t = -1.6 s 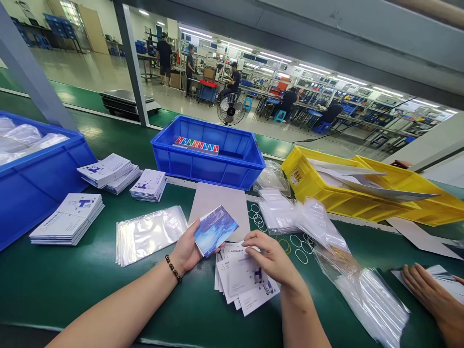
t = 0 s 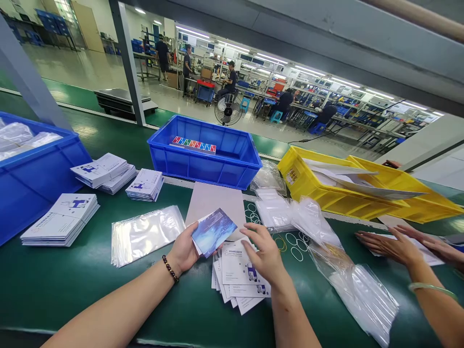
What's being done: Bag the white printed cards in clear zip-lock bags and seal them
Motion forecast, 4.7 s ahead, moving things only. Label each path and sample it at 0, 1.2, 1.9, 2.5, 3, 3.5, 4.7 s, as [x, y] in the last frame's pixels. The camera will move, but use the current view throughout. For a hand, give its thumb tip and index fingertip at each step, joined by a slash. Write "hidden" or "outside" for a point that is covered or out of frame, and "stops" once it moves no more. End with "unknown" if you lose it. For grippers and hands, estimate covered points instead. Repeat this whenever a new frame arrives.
stack of white printed cards: [239, 280] [239, 280] [240, 277] outside [204, 313] [221, 295] [220, 292]
thin bunch of printed cards: [214, 232] [258, 250] hidden hidden hidden hidden hidden
left hand: [201, 221]/[214, 221] [207, 224]/[216, 228] [211, 246]/[213, 243] outside/[152, 324] [186, 325]/[195, 288] [211, 297]/[200, 245] [189, 293]/[196, 253]
right hand: [245, 240]/[237, 233] [261, 230]/[252, 228] [255, 261]/[255, 255] [172, 320]/[180, 287] [219, 319]/[222, 282] [235, 292]/[237, 266] [227, 298]/[239, 260]

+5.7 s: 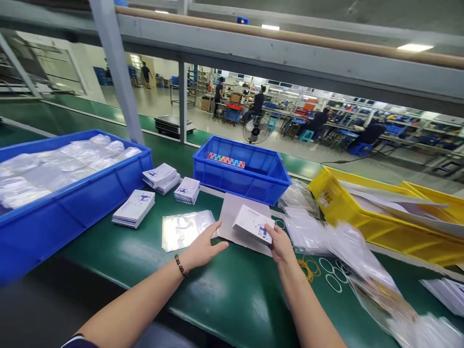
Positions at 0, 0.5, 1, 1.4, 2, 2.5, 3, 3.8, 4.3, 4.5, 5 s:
stack of white printed cards: [254, 225] [252, 222] [252, 224] [262, 219] stops
stack of white and blue printed cards: [134, 208] [144, 200] [142, 207] [224, 266] [257, 250] [238, 228] [251, 245] [244, 235] [236, 229] [236, 229] [239, 225]
white printed card: hidden hidden hidden hidden hidden hidden hidden [252, 231] [256, 235] [256, 237] [264, 240]
left hand: [228, 241]/[223, 220] [155, 207]/[132, 187] [147, 215]/[134, 187] [207, 292]/[231, 238] [235, 234]/[255, 238] [230, 230]/[229, 216] [241, 249]/[249, 236] [227, 227]/[237, 224] [233, 234]/[235, 224] [233, 234]/[235, 224] [232, 232]/[233, 218]
right hand: [262, 223]/[266, 222] [258, 219]/[264, 217] [258, 239]/[257, 234] [230, 267]/[218, 251] [277, 246]/[266, 242] [249, 244]/[246, 247] [307, 236]/[300, 238] [296, 229]/[295, 227] [268, 236]/[264, 234] [266, 239]/[263, 233] [271, 244]/[276, 238]

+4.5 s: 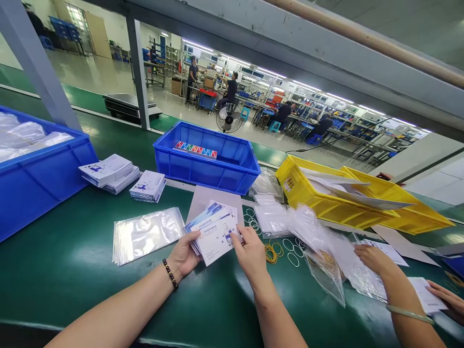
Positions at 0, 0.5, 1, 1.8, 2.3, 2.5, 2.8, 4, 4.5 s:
stack of white and blue printed cards: [204, 225] [207, 221] [205, 224] [209, 224] [208, 228] [207, 224] [210, 224] [210, 229] [213, 229]
white printed card: [219, 238] [225, 244] [214, 271] [214, 271] hidden hidden hidden hidden hidden
white printed card: hidden hidden [213, 227] [226, 271] [229, 273] [229, 273] [229, 273] hidden hidden
white printed card: hidden hidden hidden [211, 225] [216, 237] [216, 238] [219, 250] [227, 272] hidden
white printed card: hidden hidden hidden hidden hidden hidden hidden [246, 237] [226, 270]
left hand: [201, 232]/[204, 219] [199, 230]/[201, 214] [195, 226]/[197, 212] [190, 219]/[199, 213] [202, 229]/[208, 219] [199, 224]/[209, 220] [200, 227]/[207, 218] [202, 232]/[204, 223] [200, 230]/[204, 222]
right hand: [234, 232]/[232, 226] [238, 237]/[244, 229] [233, 245]/[234, 234] [223, 294]/[220, 273] [230, 227]/[229, 230] [229, 235]/[228, 230] [234, 238]/[234, 227] [251, 248]/[249, 246] [241, 261]/[240, 247]

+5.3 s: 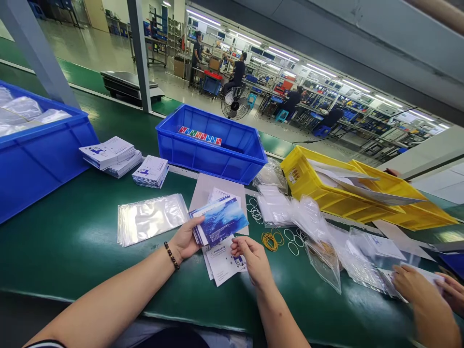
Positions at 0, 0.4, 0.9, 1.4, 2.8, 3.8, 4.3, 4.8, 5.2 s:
white printed card: [223, 220] [254, 234] [227, 260] hidden hidden hidden hidden hidden hidden
white printed card: hidden [219, 219] [227, 228] [229, 258] hidden hidden hidden hidden hidden
white printed card: hidden hidden hidden hidden hidden [223, 222] [227, 260] [235, 262] hidden
white printed card: hidden hidden hidden hidden hidden hidden [216, 217] [248, 233] [230, 260]
left hand: [208, 216]/[212, 209] [207, 217]/[210, 208] [211, 223]/[215, 212] [202, 207]/[207, 202] [200, 205]/[210, 203] [206, 214]/[210, 211] [200, 206]/[210, 208] [205, 212]/[212, 208] [204, 211]/[211, 210]
right hand: [238, 237]/[232, 243] [261, 241]/[259, 239] [243, 235]/[244, 226] [241, 253]/[245, 247] [238, 256]/[240, 251] [242, 248]/[244, 234] [240, 250]/[241, 242] [260, 241]/[255, 241] [234, 269]/[228, 251]

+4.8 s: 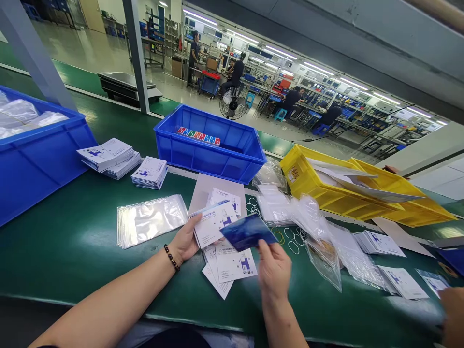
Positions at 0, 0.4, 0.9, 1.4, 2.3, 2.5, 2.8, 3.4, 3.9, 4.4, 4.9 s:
white printed card: [248, 233] [230, 260] hidden hidden hidden hidden hidden hidden hidden hidden hidden
white printed card: [215, 223] [216, 227] [229, 255] [233, 262] hidden hidden hidden hidden hidden hidden hidden
white printed card: hidden hidden [212, 218] [245, 236] hidden hidden hidden hidden hidden hidden hidden
white printed card: hidden hidden hidden [214, 222] [232, 258] [230, 259] [231, 266] hidden hidden hidden hidden
white printed card: hidden hidden hidden hidden [211, 218] [216, 224] [230, 235] [231, 264] hidden hidden hidden
white printed card: hidden hidden hidden hidden hidden hidden hidden [222, 235] [234, 259] [232, 258] hidden
white printed card: hidden hidden hidden hidden hidden hidden hidden hidden [213, 221] [220, 241] [228, 265]
white printed card: hidden hidden hidden hidden hidden hidden hidden hidden hidden [214, 220] [222, 237]
left hand: [205, 212]/[211, 208] [203, 212]/[210, 210] [198, 204]/[208, 205] [203, 211]/[207, 208] [197, 205]/[209, 207] [202, 212]/[210, 210] [209, 220]/[213, 212] [212, 222]/[214, 216] [203, 210]/[207, 207] [200, 209]/[207, 207] [212, 222]/[216, 217]
right hand: [260, 240]/[255, 241] [234, 268]/[228, 251] [245, 245]/[248, 241] [261, 243]/[257, 239] [248, 246]/[251, 241] [239, 245]/[239, 241] [246, 239]/[241, 249] [244, 246]/[247, 234] [251, 250]/[252, 247] unknown

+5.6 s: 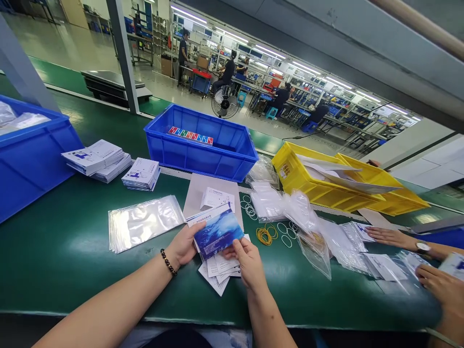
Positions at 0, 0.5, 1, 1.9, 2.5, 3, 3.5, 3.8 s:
stack of white and blue printed cards: [208, 224] [206, 218] [210, 219] [206, 217] [210, 216] [206, 221] [205, 218] [218, 240]
white printed card: [219, 234] [232, 251] [228, 266] hidden hidden hidden hidden hidden
white printed card: hidden [207, 217] [224, 239] [228, 255] hidden hidden hidden hidden
white printed card: hidden hidden hidden [253, 246] [228, 266] hidden hidden hidden
white printed card: hidden hidden hidden [207, 217] [220, 241] [224, 263] hidden hidden
white printed card: hidden hidden hidden hidden [211, 215] [216, 238] [233, 251] [225, 267]
left hand: [206, 220]/[211, 214] [192, 207]/[201, 205] [206, 218]/[211, 215] [191, 205]/[200, 206] [205, 218]/[209, 213] [205, 222]/[209, 213] [189, 209]/[198, 205] [211, 227]/[219, 222]
right hand: [232, 238]/[228, 243] [227, 268]/[221, 259] [239, 238]/[241, 231] [254, 254]/[249, 246] [240, 240]/[244, 228] [233, 243]/[228, 242] [221, 264]/[217, 255] [237, 244]/[237, 233]

